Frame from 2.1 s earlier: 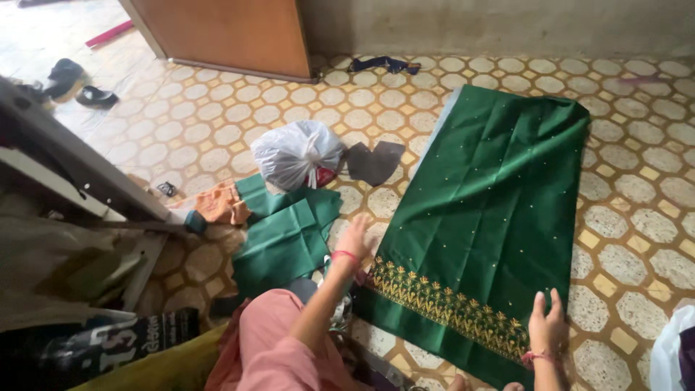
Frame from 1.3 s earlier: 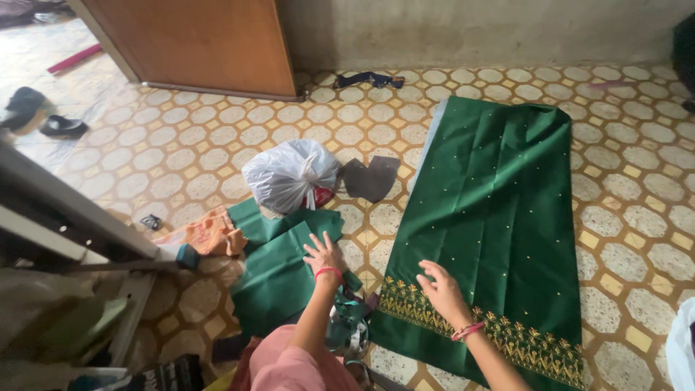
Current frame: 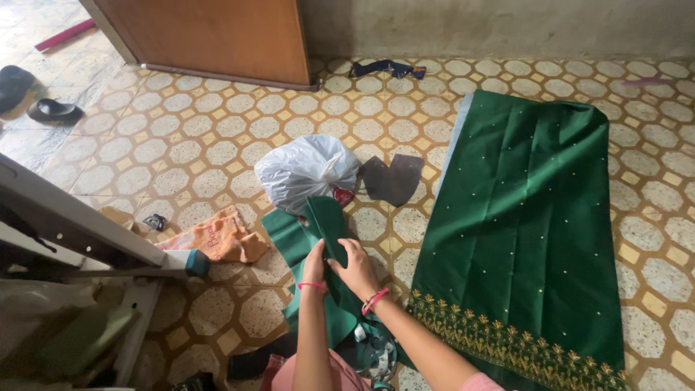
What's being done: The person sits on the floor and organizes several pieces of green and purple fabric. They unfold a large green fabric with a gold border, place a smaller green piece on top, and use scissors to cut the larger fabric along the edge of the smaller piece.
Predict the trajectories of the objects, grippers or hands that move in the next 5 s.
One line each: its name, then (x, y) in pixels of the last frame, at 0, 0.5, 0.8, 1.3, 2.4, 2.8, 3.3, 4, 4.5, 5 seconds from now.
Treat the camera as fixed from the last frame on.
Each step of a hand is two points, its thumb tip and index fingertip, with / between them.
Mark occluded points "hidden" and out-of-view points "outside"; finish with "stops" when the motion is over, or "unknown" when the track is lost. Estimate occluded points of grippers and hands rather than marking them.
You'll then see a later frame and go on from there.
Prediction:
small green sleeve-shaped fabric piece: (328, 230) (335, 238) (370, 245) (487, 310) (520, 316) (527, 318) (527, 317) (529, 318) (529, 320) (537, 324)
left hand: (321, 241)/(330, 240) (333, 249)/(324, 239) (308, 256)/(286, 246) (390, 278)/(386, 265) (479, 315)/(482, 322) (491, 318)/(493, 325) (491, 321)/(494, 326) (495, 325)/(496, 320) (496, 325)/(497, 321) (504, 331)/(501, 325)
right hand: (331, 259)/(342, 240) (353, 246)/(352, 246) (402, 243)/(398, 244) (527, 309)/(522, 302) (492, 321)/(497, 317) (497, 333)/(501, 322) (504, 333)/(505, 321) (508, 337)/(505, 325) (515, 339)/(506, 329) (506, 340)/(509, 331)

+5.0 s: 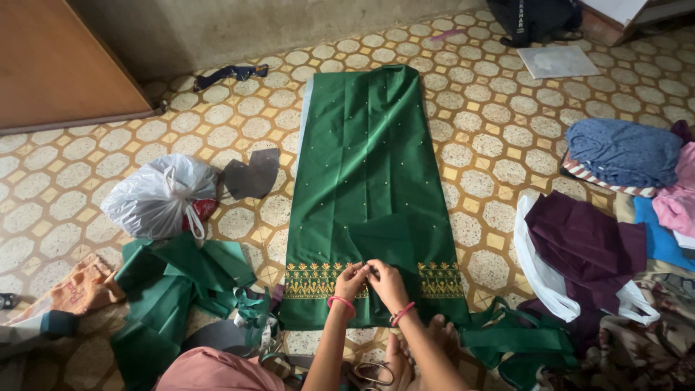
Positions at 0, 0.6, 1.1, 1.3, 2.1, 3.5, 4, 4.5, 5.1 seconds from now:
small green sleeve-shaped fabric piece: (382, 248) (379, 244) (372, 259) stops
large metal scissors: (361, 374) (361, 374) (361, 374) (361, 374) (361, 374) (349, 344) (450, 209) (509, 211) (475, 194)
left hand: (367, 265)/(368, 261) (313, 242)/(307, 233) (309, 260)/(297, 249) (308, 262)/(296, 251) (313, 260)/(298, 252) (264, 248)/(255, 239) (317, 286)/(312, 271) (398, 266)/(389, 239) (398, 257)/(388, 231)
right hand: (369, 271)/(370, 263) (446, 237)/(451, 230) (439, 260)/(447, 255) (439, 261)/(447, 258) (446, 261)/(456, 259) (388, 336)/(393, 323) (473, 233)/(495, 231) (523, 235)/(535, 245) (496, 220)/(496, 225)

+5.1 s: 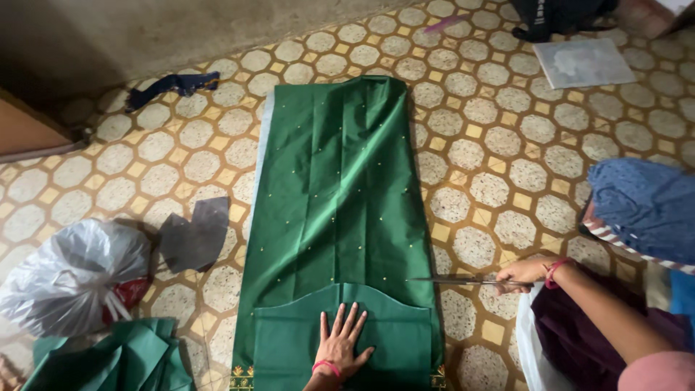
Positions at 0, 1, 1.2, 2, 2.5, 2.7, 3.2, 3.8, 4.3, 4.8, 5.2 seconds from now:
large metal scissors: (472, 281) (475, 278) (464, 279) (447, 279) (444, 277) (435, 278) (424, 274) (409, 273) (392, 271) (378, 271) (376, 272)
right hand: (499, 293)/(498, 297) (496, 289)/(502, 294) (487, 286)/(484, 296) (472, 284)/(469, 295) (470, 284)/(469, 292) (462, 284)/(459, 293) (451, 281)/(451, 288) (431, 282)/(435, 287) (416, 280)/(418, 285) (398, 273)/(399, 284) (391, 276)/(395, 286)

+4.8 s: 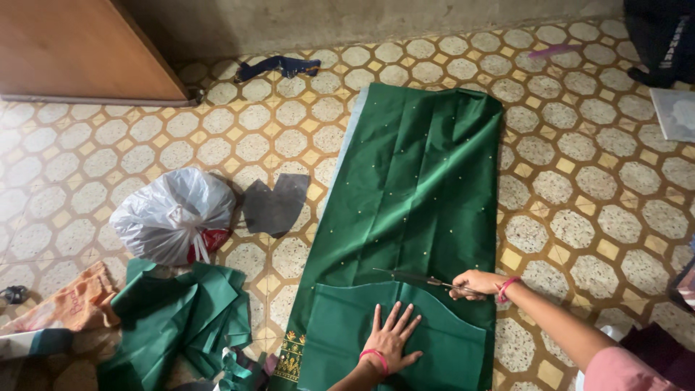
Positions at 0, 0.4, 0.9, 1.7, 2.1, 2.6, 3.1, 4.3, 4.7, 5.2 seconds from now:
large metal scissors: (431, 281) (425, 282) (410, 278) (382, 275) (378, 274) (361, 271) (351, 268) (497, 336) outside outside
left hand: (421, 355)/(419, 314) (422, 356)/(419, 315) (422, 354)/(419, 313) (423, 355)/(420, 315) (424, 355)/(421, 315) (423, 355)/(421, 314) (424, 354)/(422, 314) (385, 328)/(370, 291) (286, 317)/(281, 308) (298, 325)/(280, 327)
right hand: (452, 288)/(452, 299) (446, 288)/(447, 300) (433, 286)/(438, 293) (407, 284)/(414, 290) (406, 286)/(416, 290) (393, 278)/(394, 285) (381, 278)/(389, 283) (496, 315)/(508, 318) (545, 390)/outside (523, 375)/(536, 379)

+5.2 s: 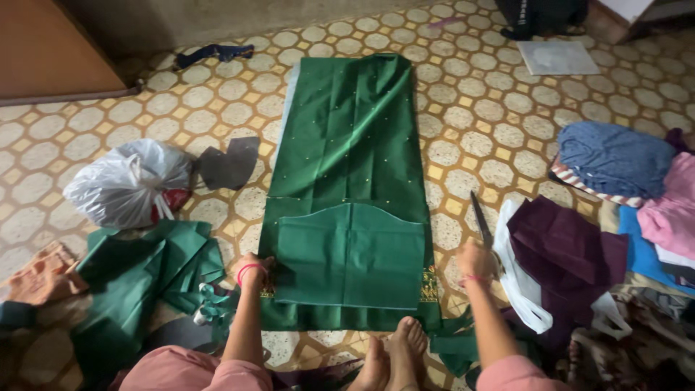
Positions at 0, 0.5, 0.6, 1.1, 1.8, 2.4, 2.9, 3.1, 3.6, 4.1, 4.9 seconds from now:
large green dotted fabric with pale backing: (347, 136) (347, 136) (347, 136) (347, 136) (347, 136) (347, 136) (347, 136) (347, 136) (347, 136) (353, 153) (356, 164)
small green sleeve-shaped fabric piece: (349, 257) (354, 259) (358, 255) (366, 251) hidden hidden hidden hidden hidden hidden hidden
green fabric section with gold border: (349, 274) (351, 273) (353, 269) (356, 265) (310, 261) (321, 268) (428, 179) (493, 171) (491, 176) (475, 175) (475, 175)
left hand: (274, 257)/(258, 265) (277, 257)/(266, 252) (282, 257)/(269, 251) (381, 267)/(370, 245) (272, 236)/(287, 243) (299, 256)/(287, 258) (334, 202)/(340, 202) (328, 209)/(328, 209) (316, 204)/(310, 192) (316, 246)/(316, 236) (357, 238)/(353, 237)
right hand: (455, 247)/(466, 249) (417, 256)/(433, 265) (421, 250)/(437, 256) (425, 245)/(437, 248) (274, 276)/(284, 262) (346, 261)/(354, 254) (462, 197)/(467, 192) (499, 188)/(510, 185) (498, 199)/(515, 208) (461, 207)/(481, 204) (359, 222)/(357, 235)

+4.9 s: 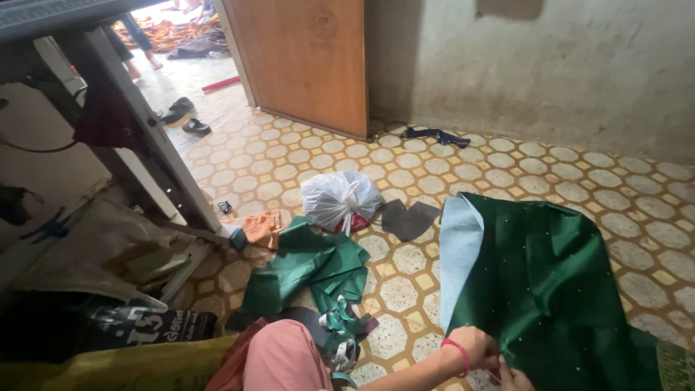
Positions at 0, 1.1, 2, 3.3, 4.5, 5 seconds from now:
large green dotted fabric with pale backing: (532, 288) (519, 318) (521, 301) (535, 301) (504, 259) (459, 282)
left hand: (498, 362)/(492, 357) (501, 225)/(502, 219) outside/(544, 330) (380, 303)/(386, 297) (351, 283)/(356, 281) (473, 345)/(470, 328)
right hand: (502, 347)/(493, 359) (578, 348)/(636, 373) (585, 221)/(568, 224) outside outside outside

